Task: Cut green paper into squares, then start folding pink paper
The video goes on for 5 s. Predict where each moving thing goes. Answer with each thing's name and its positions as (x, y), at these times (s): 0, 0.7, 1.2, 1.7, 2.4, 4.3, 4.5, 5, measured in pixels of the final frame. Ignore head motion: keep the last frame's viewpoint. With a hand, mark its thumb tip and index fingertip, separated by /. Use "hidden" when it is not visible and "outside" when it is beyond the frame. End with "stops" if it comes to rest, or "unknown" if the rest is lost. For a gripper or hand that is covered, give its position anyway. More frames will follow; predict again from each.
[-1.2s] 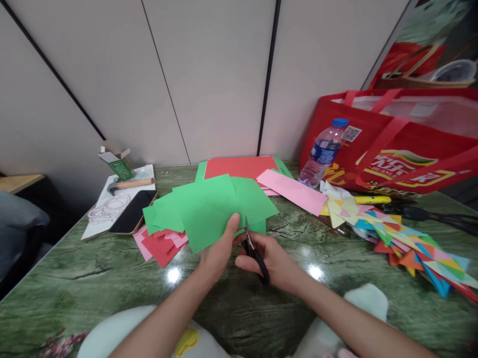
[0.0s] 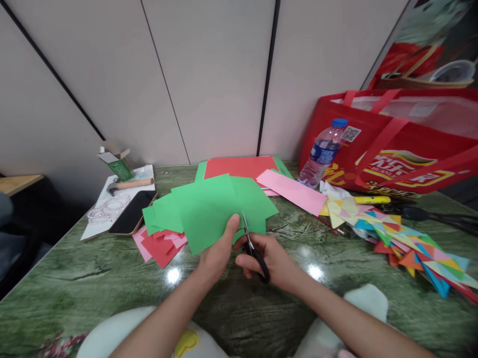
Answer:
black-handled scissors: (253, 251) (255, 250) (255, 249) (255, 247) (256, 245) (257, 244) (255, 239) (250, 250)
left hand: (232, 218)/(232, 218) (239, 220)/(236, 217) (239, 219)/(238, 220) (240, 219)/(240, 221) (244, 223)/(244, 229) (243, 225)/(251, 241) unknown
right hand: (234, 258)/(237, 253) (236, 259)/(241, 251) (234, 258)/(236, 248) (236, 253)/(237, 249) (235, 256)/(250, 254) (241, 249)/(245, 255) (242, 243)/(244, 252) (234, 255)/(238, 261)

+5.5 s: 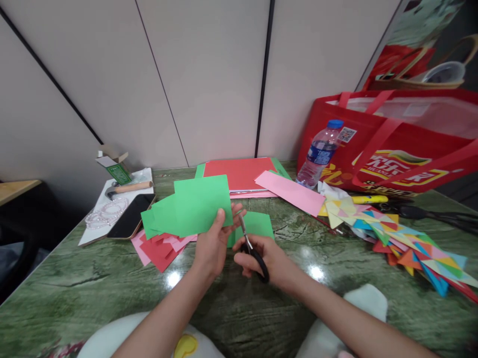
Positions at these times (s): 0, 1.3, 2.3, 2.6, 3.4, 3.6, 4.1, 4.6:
black-handled scissors: (252, 251) (271, 228) (268, 246) (269, 246) (271, 228) (271, 226) (256, 245) (256, 245)
green paper sheet: (203, 205) (224, 205) (236, 213) (236, 213) (222, 207) (219, 204) (179, 209) (178, 213)
left hand: (226, 209)/(236, 206) (215, 205)/(212, 205) (225, 211)/(225, 207) (225, 211)/(225, 207) (216, 207)/(215, 205) (210, 203)/(208, 203) (188, 210)/(190, 208) (222, 214)/(224, 215)
right hand: (233, 257)/(237, 252) (251, 228)/(254, 223) (244, 240)/(251, 241) (245, 240)/(252, 240) (253, 227)/(257, 230) (254, 226)/(258, 227) (256, 252)/(251, 237) (254, 250)/(250, 236)

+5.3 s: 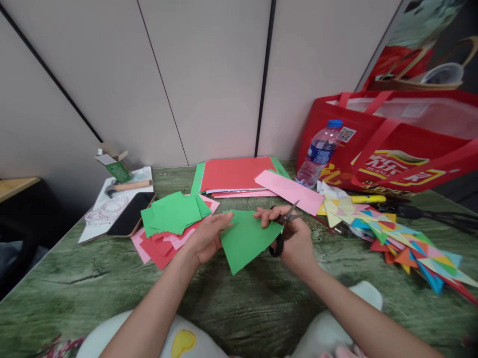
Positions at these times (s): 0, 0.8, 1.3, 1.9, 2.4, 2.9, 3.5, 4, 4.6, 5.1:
black-handled scissors: (282, 228) (281, 219) (265, 232) (266, 252) (268, 250) (269, 249) (268, 251) (268, 253) (269, 231) (281, 219)
green paper square: (246, 239) (242, 225) (229, 212) (235, 218) (237, 219) (237, 219) (237, 220) (239, 223) (239, 222) (175, 200)
left hand: (233, 213)/(236, 216) (236, 217)/(234, 214) (219, 205)/(217, 205) (224, 211)/(219, 220) (227, 213)/(225, 217) (227, 212)/(225, 215) (227, 213)/(226, 216) (230, 214)/(228, 216) (228, 213)/(224, 218) (182, 208)/(174, 208)
right hand: (260, 232)/(272, 220) (263, 218)/(271, 208) (247, 236)/(251, 223) (241, 246)/(240, 231) (243, 246)/(248, 238) (245, 246)/(253, 241) (242, 249)/(246, 236) (244, 241)/(238, 225) (251, 232)/(252, 232) (266, 212)/(269, 209)

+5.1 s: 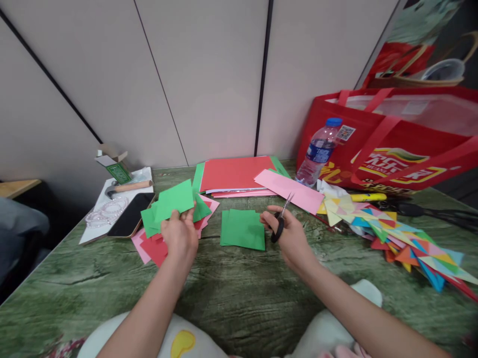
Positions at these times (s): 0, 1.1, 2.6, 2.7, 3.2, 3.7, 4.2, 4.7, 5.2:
black-handled scissors: (281, 219) (275, 224) (282, 216) (282, 216) (268, 230) (273, 221) (277, 217) (272, 221) (277, 218)
green paper square: (175, 201) (175, 212) stops
creased green paper sheet: (243, 229) (242, 231) (248, 221) (248, 223) (234, 235) (237, 223) (241, 211) (238, 210) (231, 205)
left hand: (182, 209)/(173, 208) (226, 215)/(222, 212) (218, 202)/(225, 217) (217, 201)/(226, 219) (225, 207)/(231, 214) (223, 205)/(229, 207) (222, 204)/(232, 205) (225, 203)/(234, 203) (232, 214)/(230, 213)
right hand: (266, 212)/(269, 209) (258, 222)/(266, 212) (267, 219)/(268, 201) (267, 219)/(269, 201) (259, 238)/(250, 215) (259, 218)/(257, 209) (269, 209)/(259, 208) (254, 223)/(257, 218) (262, 218)/(264, 211)

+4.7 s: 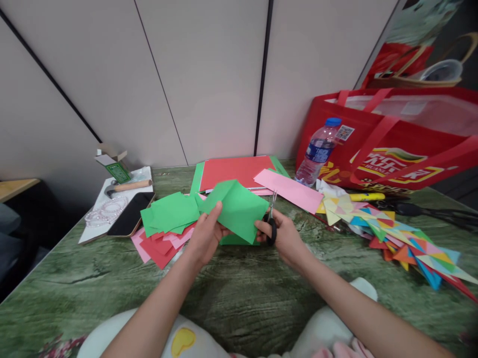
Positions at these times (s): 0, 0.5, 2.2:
black-handled scissors: (271, 221) (277, 218) (250, 250)
creased green paper sheet: (238, 210) (230, 205) (225, 206)
left hand: (224, 203)/(234, 203) (231, 213)/(229, 212) (232, 215)/(228, 216)
right hand: (253, 222)/(256, 217) (261, 218)/(263, 211) (232, 260)/(239, 248)

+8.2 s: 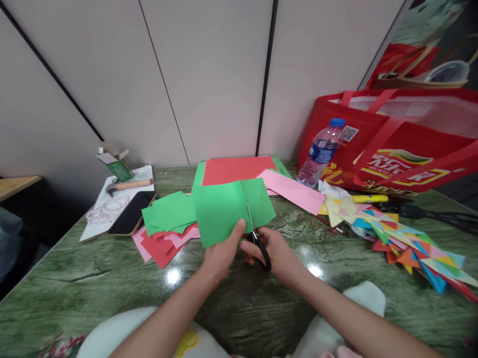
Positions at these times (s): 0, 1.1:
creased green paper sheet: (230, 210) (208, 197)
left hand: (240, 222)/(235, 214) (222, 208)/(218, 212)

